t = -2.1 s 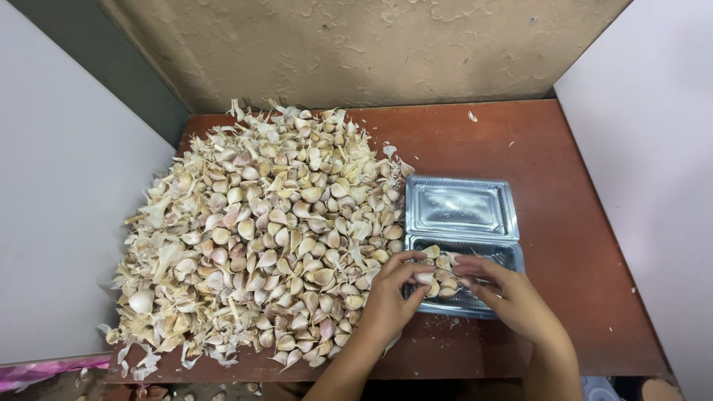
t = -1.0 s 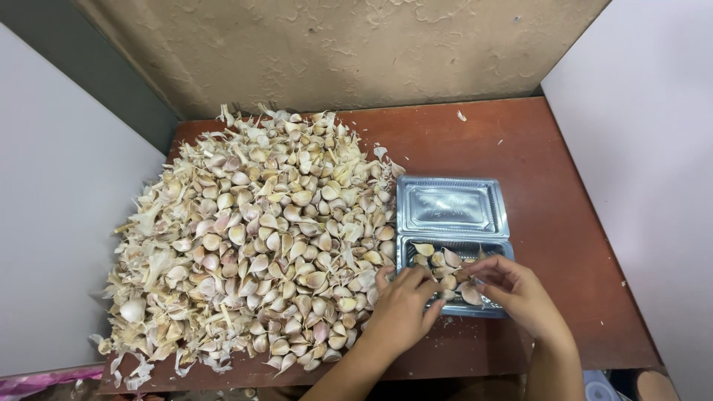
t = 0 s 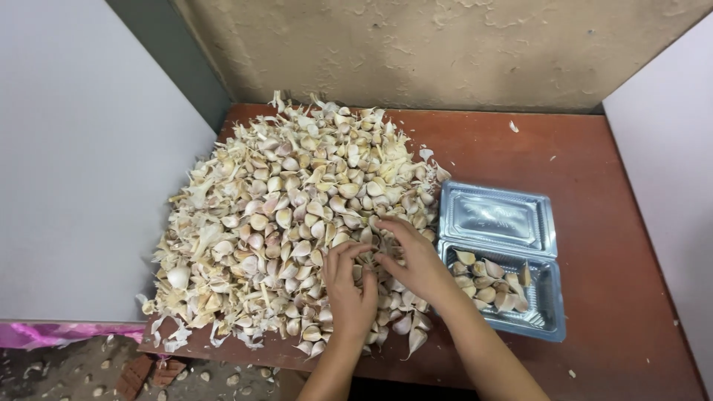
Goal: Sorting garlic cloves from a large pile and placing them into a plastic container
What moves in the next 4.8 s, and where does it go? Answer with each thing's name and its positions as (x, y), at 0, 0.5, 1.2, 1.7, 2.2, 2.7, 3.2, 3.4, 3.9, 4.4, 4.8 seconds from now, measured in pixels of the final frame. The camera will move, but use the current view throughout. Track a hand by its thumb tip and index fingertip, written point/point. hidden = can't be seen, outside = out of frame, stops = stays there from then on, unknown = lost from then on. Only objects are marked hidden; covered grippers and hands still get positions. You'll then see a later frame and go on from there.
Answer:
handful of garlic cloves: (379, 232) (370, 225) (376, 221) (405, 226) (414, 241) (413, 240) (419, 252) (443, 255) (497, 285) (516, 292) (583, 303)
left hand: (364, 270)/(369, 247) (354, 265)/(359, 250) (360, 262)/(369, 252) (384, 251)/(382, 232) (397, 256)/(389, 245) (385, 261)/(392, 261) (401, 256)/(405, 256) (404, 256)/(408, 243) (479, 290)/(490, 266) (507, 306)/(507, 263) (449, 277)/(449, 248)
right hand: (376, 255)/(373, 224) (373, 248)/(363, 225) (374, 232)/(369, 217) (404, 207)/(399, 203) (408, 233)/(408, 225) (403, 233)/(400, 226) (418, 243)/(416, 236) (440, 248)/(438, 240) (494, 282)/(488, 271) (501, 291)/(498, 286) (563, 295)/(561, 285)

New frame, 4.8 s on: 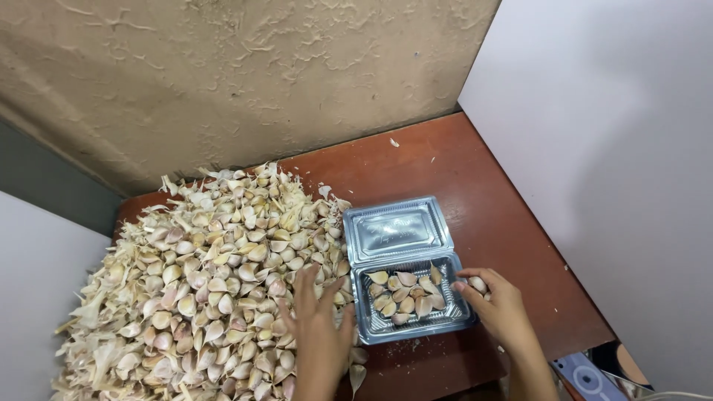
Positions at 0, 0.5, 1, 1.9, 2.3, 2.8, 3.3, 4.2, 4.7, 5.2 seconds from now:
handful of garlic cloves: (476, 286) (468, 281) (466, 281) (447, 289) (457, 288) (450, 282) (477, 277) (450, 292) (434, 301) (438, 297)
left hand: (352, 308)/(344, 281) (451, 330)/(440, 288) (427, 309)/(431, 295) (412, 311)/(415, 287) (420, 317)/(430, 284) (442, 317)/(427, 300) (447, 334)/(448, 314) (419, 331)/(429, 314) (400, 318)/(412, 306) (394, 312)/(401, 302)
right hand: (457, 285)/(456, 276) (456, 278)/(449, 278) (456, 281)/(448, 278) (444, 292)/(435, 275) (453, 302)/(446, 265) (441, 284)/(450, 267) (469, 280)/(479, 264) (442, 296)/(439, 277) (440, 318)/(418, 291) (437, 309)/(426, 287)

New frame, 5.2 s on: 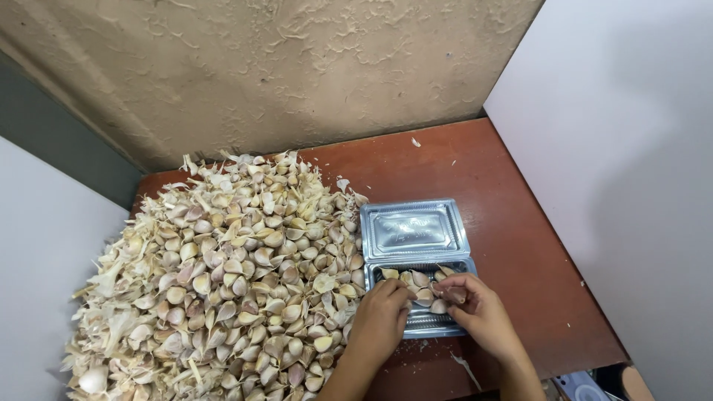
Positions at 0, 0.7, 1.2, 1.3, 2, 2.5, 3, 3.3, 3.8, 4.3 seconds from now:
handful of garlic cloves: (452, 297) (434, 302) (408, 301) (408, 301) (408, 301) (408, 301) (408, 301) hidden hidden hidden
handful of garlic cloves: hidden hidden hidden hidden (282, 253) (288, 253) (309, 246) (335, 274) (362, 286) (384, 292)
left hand: (406, 309)/(414, 299) (405, 306)/(408, 290) (365, 304)/(369, 287) (336, 304)/(338, 283) (262, 306)/(258, 290) (268, 303)/(271, 288) (275, 298)/(276, 282) (323, 289)/(305, 260) (356, 292)/(349, 274) (373, 293)/(361, 275)
right hand: (449, 310)/(440, 287) (430, 314)/(423, 297) (411, 302)/(407, 296) (378, 293)/(374, 281) (277, 280)/(269, 249) (291, 267)/(277, 251) (295, 246)/(296, 243) (335, 262)/(319, 259) (359, 280)/(352, 278) (380, 284)/(374, 280)

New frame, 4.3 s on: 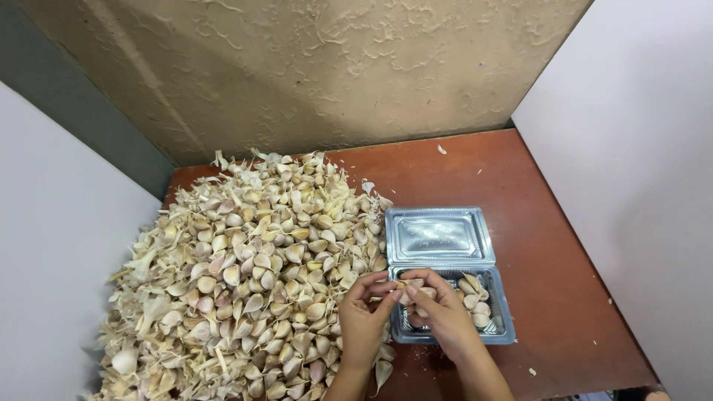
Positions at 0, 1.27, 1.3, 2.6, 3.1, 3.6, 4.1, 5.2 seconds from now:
handful of garlic cloves: (413, 294) (484, 293) (486, 294) (480, 307) (510, 292) (515, 289) (514, 294) (475, 312)
left hand: (403, 294)/(391, 275) (434, 302)/(439, 302) (434, 302)/(438, 303) (458, 311)/(470, 287) (469, 330)/(471, 321) (457, 322)/(462, 317) (452, 321)/(455, 306) (442, 305)/(447, 293)
right hand: (409, 286)/(402, 282) (477, 294)/(472, 283) (480, 294)/(475, 283) (474, 312)/(460, 302) (507, 291)/(495, 271) (498, 282)/(499, 279) (513, 315)/(498, 275) (473, 325)/(459, 309)

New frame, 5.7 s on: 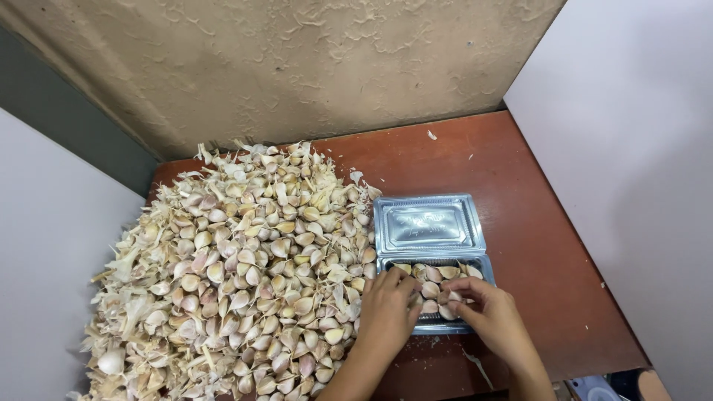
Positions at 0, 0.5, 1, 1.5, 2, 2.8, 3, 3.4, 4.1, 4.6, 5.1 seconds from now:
handful of garlic cloves: (455, 297) (423, 295) (418, 297) (408, 299) (408, 299) (408, 299) (408, 299) (408, 299) hidden hidden hidden
handful of garlic cloves: hidden hidden hidden hidden (293, 249) (282, 241) (289, 241) (321, 231) (381, 281) (394, 292) (450, 296)
left hand: (420, 307)/(419, 287) (405, 311)/(400, 295) (408, 304)/(404, 293) (396, 296)/(394, 287) (287, 300)/(277, 278) (287, 299)/(269, 268) (290, 298)/(270, 266) (300, 294)/(282, 264) (365, 290)/(359, 274) (378, 293)/(375, 274) (408, 317)/(398, 294)
right hand: (449, 305)/(443, 290) (410, 300)/(409, 295) (423, 293)/(417, 292) (414, 296)/(411, 294) (312, 297)/(304, 259) (272, 240)/(278, 251) (290, 258)/(281, 248) (306, 233)/(309, 227) (378, 274)/(379, 266) (391, 288)/(386, 279) (436, 297)/(435, 292)

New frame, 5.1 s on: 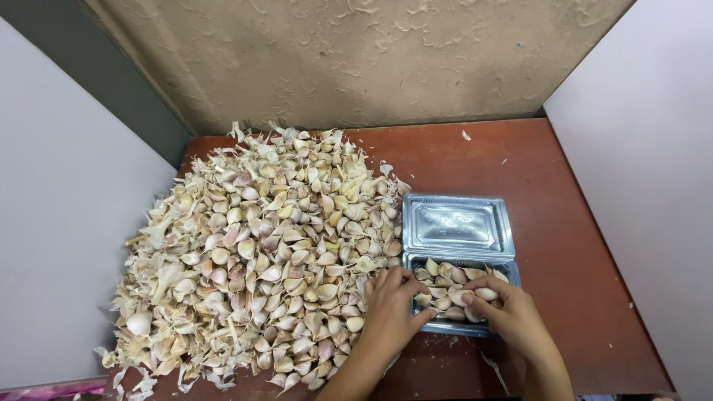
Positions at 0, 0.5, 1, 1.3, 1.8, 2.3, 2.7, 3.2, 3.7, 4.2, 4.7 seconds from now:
handful of garlic cloves: (479, 299) (457, 302) (450, 302) (449, 297) (454, 290) (445, 296) (448, 299) (470, 287) (439, 287) (480, 288) (462, 283)
left hand: (435, 314)/(427, 290) (433, 299)/(432, 286) (420, 287)/(431, 263) (435, 302)/(434, 272) (437, 314)/(438, 271) (435, 310)/(432, 283) (439, 306)/(439, 301) (435, 304)/(436, 292) (417, 289)/(423, 267) (423, 294)/(434, 282) (433, 302)/(432, 292)
right hand: (464, 298)/(463, 293) (440, 305)/(443, 304) (435, 307)/(436, 311) (435, 301)/(439, 311) (450, 290)/(439, 272) (444, 302)/(439, 289) (445, 298)/(440, 296) (466, 279)/(454, 269) (424, 285)/(425, 279) (479, 276)/(482, 253) (453, 287)/(459, 266)

